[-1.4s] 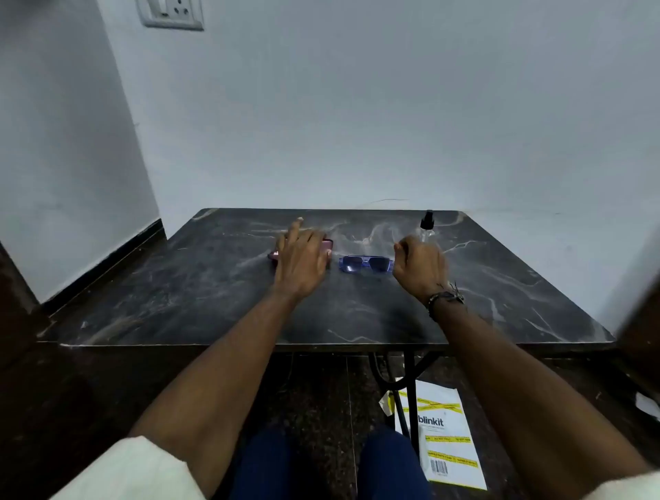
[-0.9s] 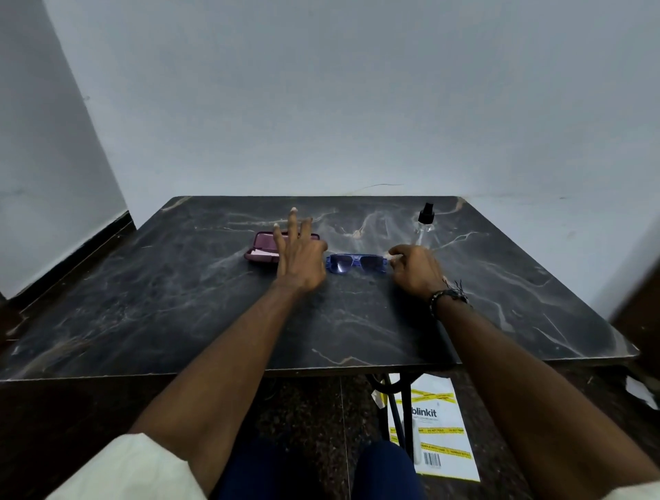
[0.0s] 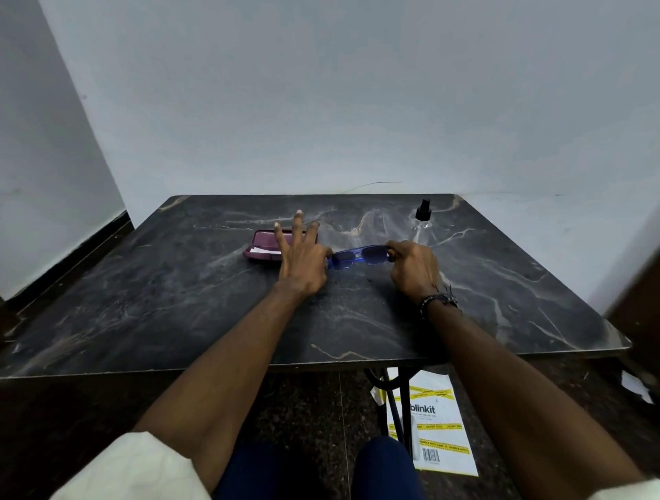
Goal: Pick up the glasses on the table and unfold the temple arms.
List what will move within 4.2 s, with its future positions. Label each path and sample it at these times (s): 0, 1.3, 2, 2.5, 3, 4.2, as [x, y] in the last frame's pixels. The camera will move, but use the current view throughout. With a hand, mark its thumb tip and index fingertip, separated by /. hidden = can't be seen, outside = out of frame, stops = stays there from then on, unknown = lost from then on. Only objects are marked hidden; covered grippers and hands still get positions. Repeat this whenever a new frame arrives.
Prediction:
blue sunglasses: [359, 256] [332, 259] [333, 265] [335, 270] [329, 266] [330, 260]
left hand: [326, 268]/[332, 258] [305, 255]/[305, 255] [308, 256]/[303, 259] [312, 258]/[307, 269] [298, 248]/[297, 257] [297, 257]/[293, 255]
right hand: [403, 258]/[387, 250] [367, 263]/[362, 259] [360, 256]/[365, 262] [362, 259]/[368, 264] [357, 262]/[360, 272] [361, 254]/[358, 253]

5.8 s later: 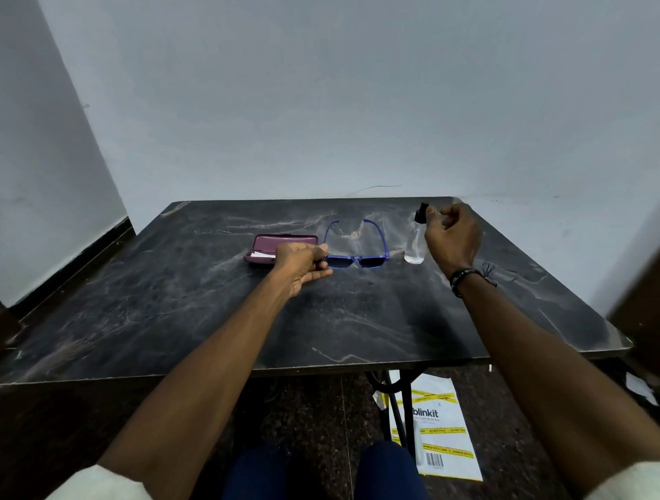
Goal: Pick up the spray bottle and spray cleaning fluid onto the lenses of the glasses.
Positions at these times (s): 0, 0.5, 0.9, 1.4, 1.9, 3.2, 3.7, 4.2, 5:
blue sunglasses: [356, 259] [357, 256] [349, 244] [338, 228] [331, 229] [341, 226] [346, 227] stops
clear spray bottle with black nozzle: [417, 236] [416, 228] [403, 231] [369, 254] [346, 261] [352, 252] [373, 242] [378, 245] [362, 246]
left hand: [327, 251]/[325, 254] [328, 248]/[326, 251] [320, 242]/[319, 245] [308, 231]/[308, 235] [307, 231]/[306, 235] [322, 230]/[324, 232] [322, 233]/[324, 236] [327, 235]/[328, 238] [329, 234]/[330, 237]
right hand: [430, 209]/[440, 215] [404, 238]/[428, 190] [402, 224]/[413, 190] [348, 242]/[355, 208] [334, 257]/[343, 222] [352, 254]/[354, 221] [371, 243]/[381, 208] [378, 253]/[383, 218] [359, 250]/[363, 216]

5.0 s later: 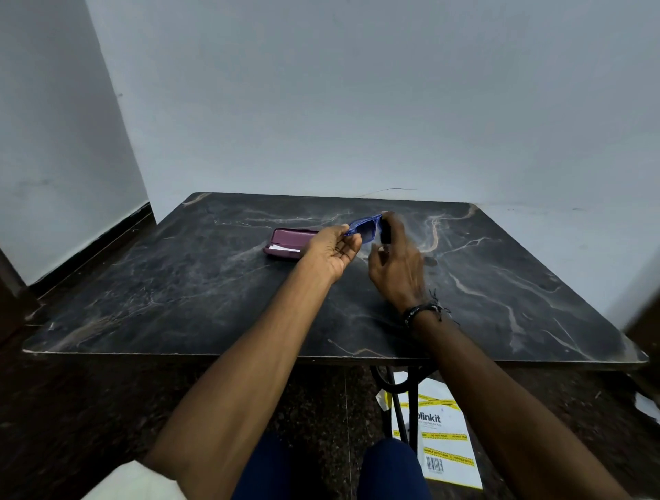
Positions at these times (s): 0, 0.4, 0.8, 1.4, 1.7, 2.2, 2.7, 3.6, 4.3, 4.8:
blue sunglasses: [370, 226] [372, 224] [376, 232] [372, 234] [370, 235] [374, 236] [378, 235] [352, 223] [357, 226] [350, 222]
clear spray bottle with black nozzle: [386, 243] [378, 250] [393, 246] [381, 252] [379, 251] [400, 248] [406, 249] [442, 229] [437, 239] [436, 239]
left hand: [350, 230]/[352, 234] [351, 231]/[354, 234] [354, 234]/[352, 237] [353, 237]/[353, 233] [353, 236]/[354, 233] [352, 239]/[351, 232] [355, 236]/[354, 231] [325, 231]/[318, 231] [328, 228]/[327, 229] [320, 228]/[321, 229]
right hand: [378, 249]/[384, 215] [373, 253]/[377, 220] [387, 250]/[393, 217] [381, 260]/[377, 231] [377, 260]/[374, 227] [401, 252]/[399, 221] [405, 255]/[403, 225] [427, 227]/[459, 202] [419, 239]/[446, 216] [433, 232]/[468, 223]

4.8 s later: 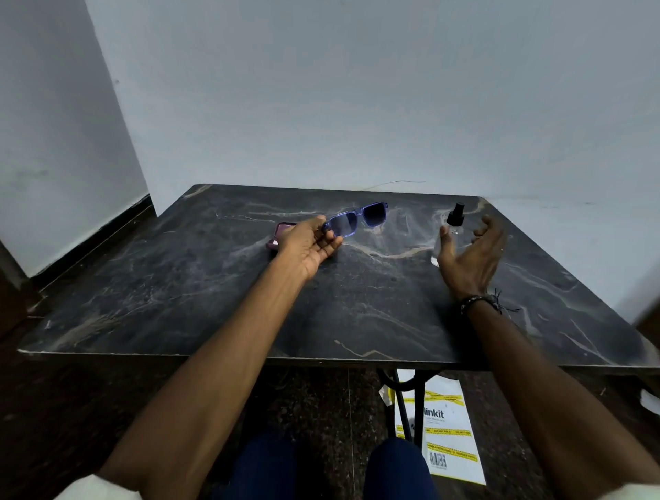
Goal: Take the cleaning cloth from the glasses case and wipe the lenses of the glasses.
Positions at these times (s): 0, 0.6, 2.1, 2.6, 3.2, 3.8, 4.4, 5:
blue sunglasses: [358, 218] [313, 218] [256, 208] [281, 197] [330, 214] [358, 225] [366, 244] [370, 247]
white cleaning cloth: [275, 242] [275, 242] [256, 224] [302, 214] [364, 256] [404, 254] [417, 244] [420, 246]
left hand: [326, 223]/[327, 224] [279, 217]/[279, 216] [224, 219]/[225, 212] [247, 211]/[247, 204] [290, 222]/[293, 218] [321, 237]/[323, 236] [344, 250]/[345, 248] [347, 246]/[346, 250]
right hand: [444, 228]/[481, 219] [383, 220]/[382, 226] [283, 233]/[294, 234] [341, 204]/[337, 208] [380, 233]/[382, 225] [397, 221]/[378, 219] [391, 229]/[390, 229] [387, 232]/[393, 238]

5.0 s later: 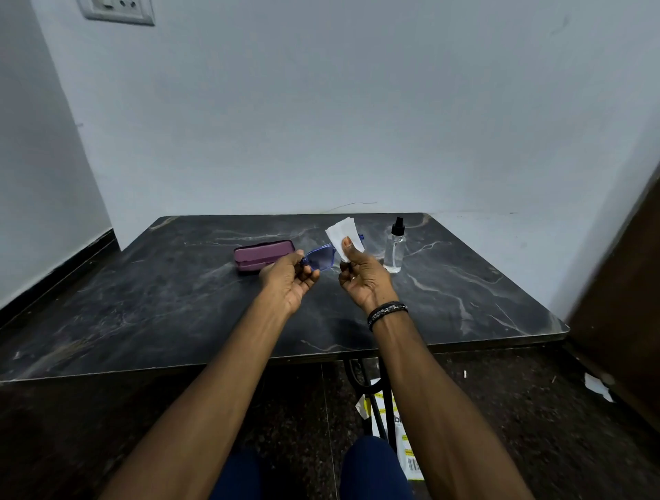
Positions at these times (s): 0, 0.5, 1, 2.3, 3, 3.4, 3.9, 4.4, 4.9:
white cleaning cloth: [344, 236] [345, 238] [345, 242] [350, 243] [352, 247] [344, 245] [344, 251] [353, 248] [361, 245]
right hand: [339, 242]/[345, 248] [340, 245]/[347, 250] [342, 248]/[346, 248] [347, 251]/[349, 247] [349, 251]/[348, 253] [339, 249]/[344, 250] [340, 258]/[346, 251] [350, 252]/[347, 252] [362, 243]/[350, 250]

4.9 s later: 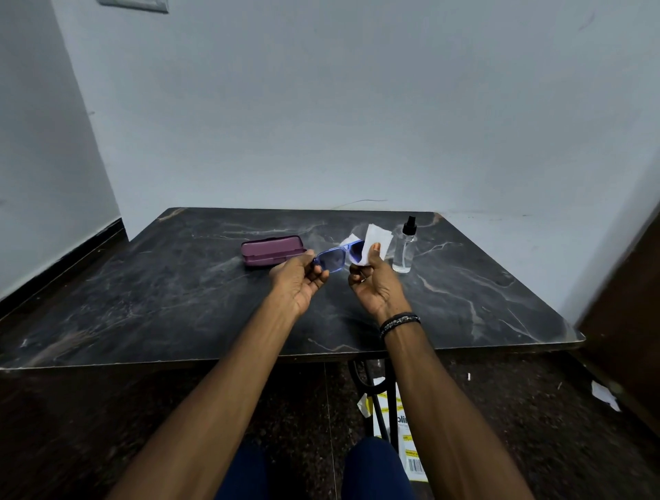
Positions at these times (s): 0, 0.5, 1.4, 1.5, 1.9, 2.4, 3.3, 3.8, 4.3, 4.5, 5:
blue sunglasses: [343, 255] [351, 230] [357, 245] [358, 246] [360, 241] [357, 243] [345, 249] [343, 249] [307, 234] [292, 230] [225, 218]
white cleaning cloth: [372, 243] [345, 249] [336, 260] [333, 258] [346, 249] [333, 255] [355, 253] [356, 259] [354, 249] [347, 245] [308, 236]
left hand: [318, 256]/[316, 259] [319, 252]/[320, 254] [323, 266]/[322, 260] [323, 270]/[324, 261] [325, 261]/[325, 261] [323, 267]/[324, 263] [329, 268]/[327, 262] [321, 262]/[319, 255] [285, 246]/[282, 241] [275, 242]/[270, 236] [240, 238]/[237, 231]
right hand: [373, 242]/[361, 248] [343, 253]/[335, 254] [331, 265]/[328, 256] [327, 266]/[328, 257] [342, 248]/[331, 253] [330, 257]/[327, 255] [355, 247]/[338, 255] [359, 256]/[352, 266] [358, 245]/[359, 254] [348, 242]/[352, 250] [308, 231]/[314, 241]

